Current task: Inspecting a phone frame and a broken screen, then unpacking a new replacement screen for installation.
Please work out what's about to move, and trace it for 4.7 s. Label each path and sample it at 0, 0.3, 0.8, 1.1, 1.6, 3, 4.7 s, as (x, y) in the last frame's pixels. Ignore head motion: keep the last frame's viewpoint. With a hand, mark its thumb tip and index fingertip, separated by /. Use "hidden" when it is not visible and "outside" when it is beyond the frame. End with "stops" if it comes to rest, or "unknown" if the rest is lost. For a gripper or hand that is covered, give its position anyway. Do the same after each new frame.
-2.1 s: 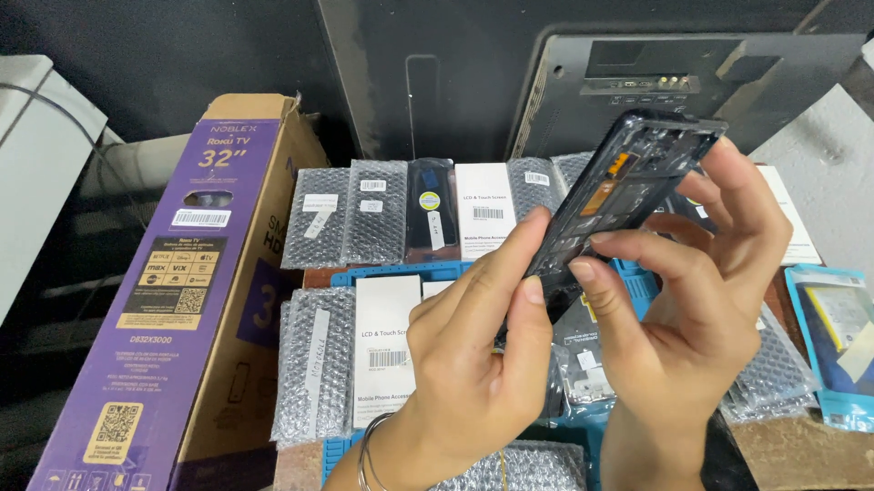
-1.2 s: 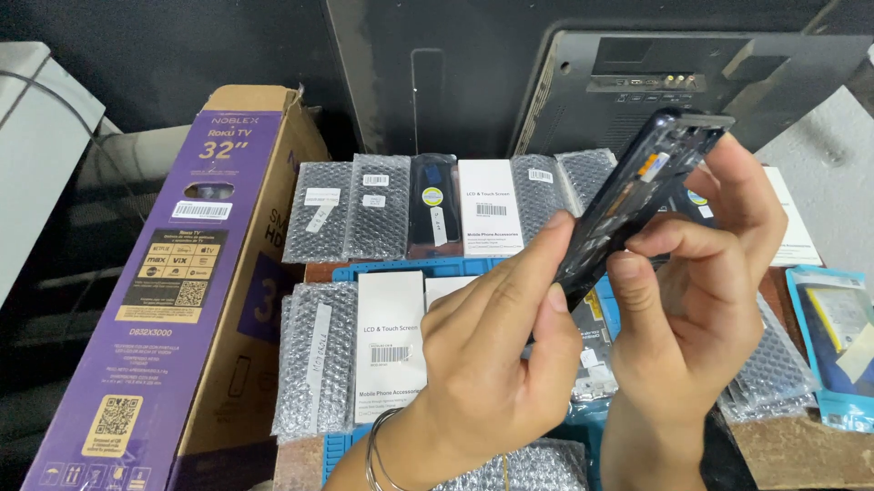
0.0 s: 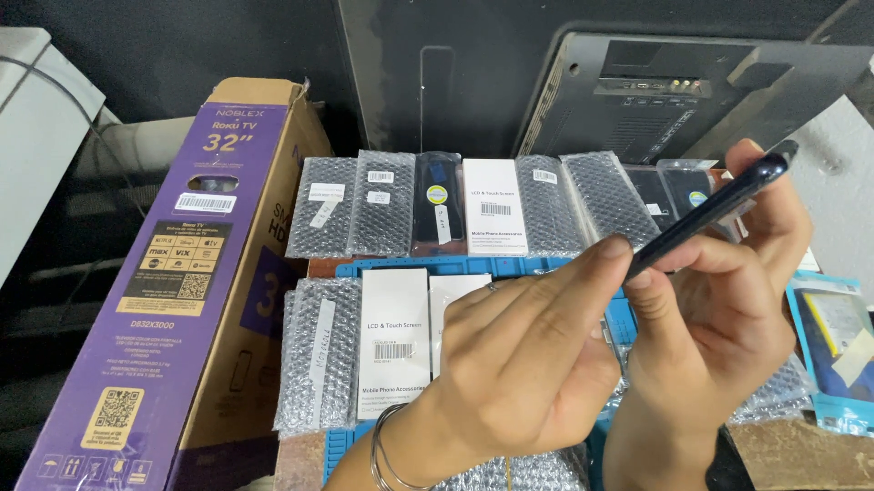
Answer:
dark phone frame with broken screen: (703, 218) (676, 216) (708, 220) (696, 217) (654, 227) (640, 218) (597, 248)
left hand: (574, 316)/(608, 251) (564, 304)/(593, 246) (587, 311)/(622, 255) (575, 310)/(610, 250) (561, 297)/(574, 239) (550, 291)/(552, 230) (493, 284)/(499, 212)
right hand: (636, 260)/(653, 260) (643, 261)/(649, 259) (642, 262)/(657, 258) (648, 260)/(650, 258) (643, 277)/(652, 274) (629, 285)/(633, 283) outside

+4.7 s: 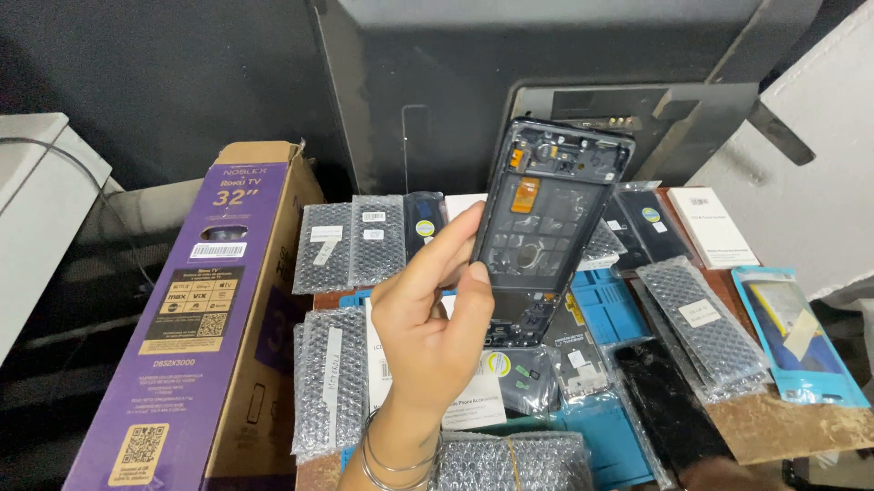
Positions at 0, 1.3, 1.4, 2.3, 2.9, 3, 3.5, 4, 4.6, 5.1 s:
dark phone frame with broken screen: (544, 232) (594, 226) (598, 226) (634, 237) (604, 231) (590, 233) (589, 231) (588, 233) (607, 242) (629, 253)
left hand: (475, 267)/(474, 214) (549, 290)/(539, 246) (552, 290)/(544, 247) (576, 300)/(571, 257) (563, 292)/(552, 245) (571, 285)/(555, 236) (569, 268)/(573, 236) (568, 269)/(570, 235) (578, 278)/(580, 234) (595, 286)/(594, 243)
right hand: (775, 454)/(745, 463) (571, 262)/(595, 259) (578, 257)/(593, 259) (616, 259)/(622, 270) (594, 254)/(616, 258) (591, 252)/(608, 256) (587, 253)/(604, 249) (587, 250)/(603, 254) (583, 265)/(594, 263) (597, 275)/(603, 277)

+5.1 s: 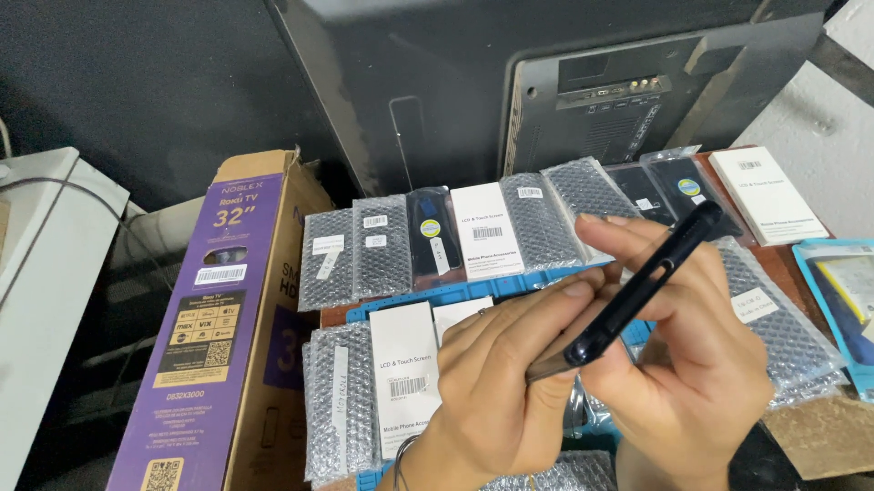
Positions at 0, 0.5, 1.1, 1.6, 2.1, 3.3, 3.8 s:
dark phone frame with broken screen: (625, 300) (613, 297) (635, 304) (629, 296) (622, 289) (494, 257) (553, 279)
left hand: (578, 352)/(577, 291) (568, 352)/(568, 293) (571, 344)/(583, 295) (579, 348)/(578, 293) (562, 350)/(566, 295) (465, 288)/(486, 240) (524, 309)/(499, 250)
right hand: (586, 327)/(599, 321) (580, 310)/(598, 308) (576, 309)/(613, 323) (593, 329)/(607, 316) (645, 301)/(658, 297) (850, 397)/(804, 401) (568, 318)/(601, 303)

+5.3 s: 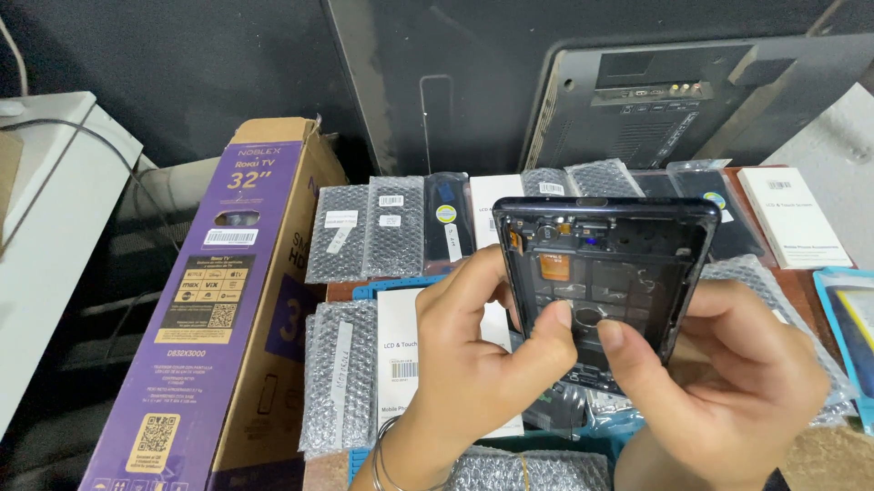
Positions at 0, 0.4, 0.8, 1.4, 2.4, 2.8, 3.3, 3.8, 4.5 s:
dark phone frame with broken screen: (601, 284) (597, 283) (601, 282) (603, 282) (600, 276) (598, 277) (641, 257) (644, 260) (616, 276)
left hand: (559, 310)/(546, 287) (554, 310)/(547, 291) (557, 311)/(547, 293) (559, 307)/(556, 287) (557, 303)/(557, 259) (555, 299)/(556, 258) (576, 293)/(552, 289) (580, 287)/(575, 289) (552, 295)/(539, 290)
right hand: (607, 326)/(648, 318) (604, 326)/(645, 316) (606, 324)/(650, 318) (607, 323)/(650, 313) (605, 317)/(645, 303) (602, 316)/(642, 307) (618, 302)/(664, 306) (612, 308)/(661, 317) (590, 316)/(641, 305)

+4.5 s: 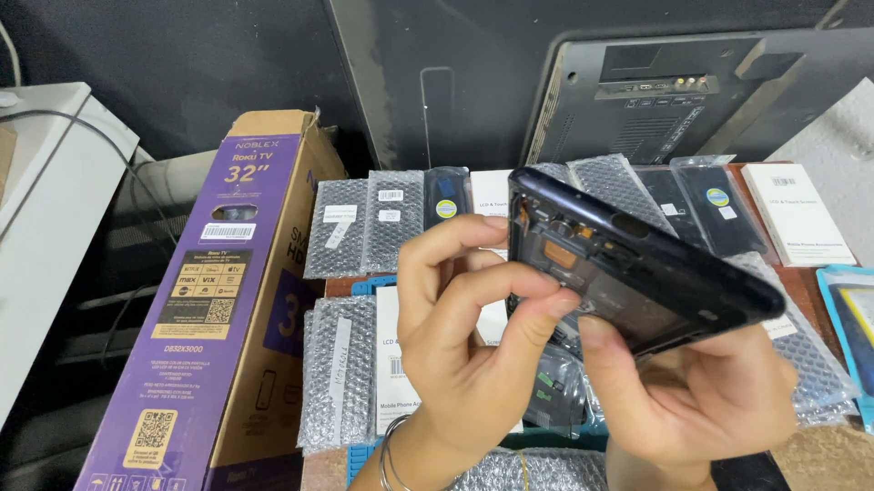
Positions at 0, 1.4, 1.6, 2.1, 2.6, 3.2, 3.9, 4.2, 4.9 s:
dark phone frame with broken screen: (625, 273) (599, 264) (598, 254) (603, 244) (577, 256) (598, 234) (595, 276) stops
left hand: (562, 292)/(547, 287) (536, 284)/(482, 280) (532, 280)/(481, 279) (533, 274)/(486, 272) (520, 268)/(463, 275) (532, 274)/(513, 274) (569, 303)/(569, 250) (579, 314)/(569, 257) (595, 317)/(568, 246)
right hand: (597, 313)/(650, 302) (580, 301)/(627, 302) (579, 296)/(622, 302) (587, 286)/(628, 288) (565, 289)/(609, 288) (607, 277)/(637, 246) (607, 303)/(628, 260) (611, 304)/(634, 260) (617, 304)/(637, 257)

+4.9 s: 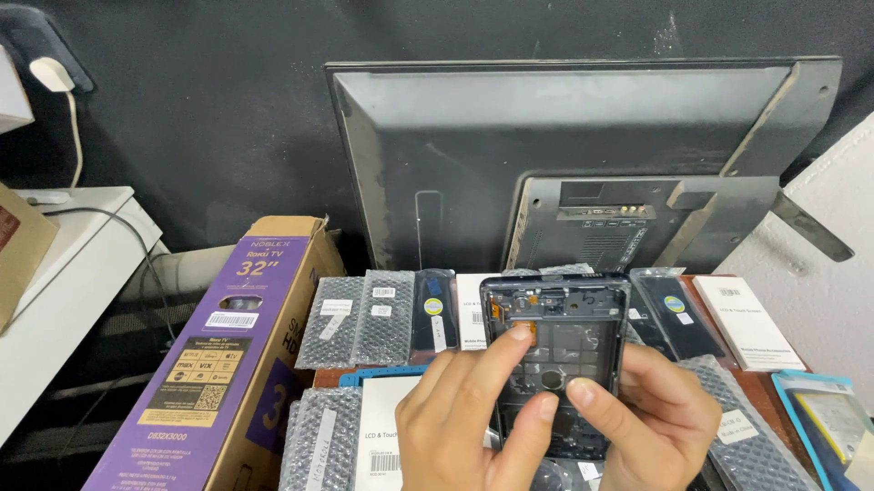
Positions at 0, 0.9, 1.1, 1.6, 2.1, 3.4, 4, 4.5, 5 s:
dark phone frame with broken screen: (553, 366) (515, 370) (524, 335) (595, 340) (651, 316) (637, 360) stops
left hand: (547, 390)/(524, 334) (467, 350)/(423, 297) (452, 332)/(400, 291) (533, 415)/(536, 328) (566, 409)/(547, 318) (584, 471)/(534, 396) (585, 474)/(530, 401) (580, 471)/(526, 409) (581, 471)/(527, 408)
right hand: (575, 389)/(589, 349) (588, 397)/(590, 320) (596, 394)/(659, 272) (682, 317)/(747, 294) (720, 362)/(698, 293) (731, 375)/(668, 317) (727, 371)/(668, 313) (735, 380)/(673, 321) (728, 379)/(667, 318)

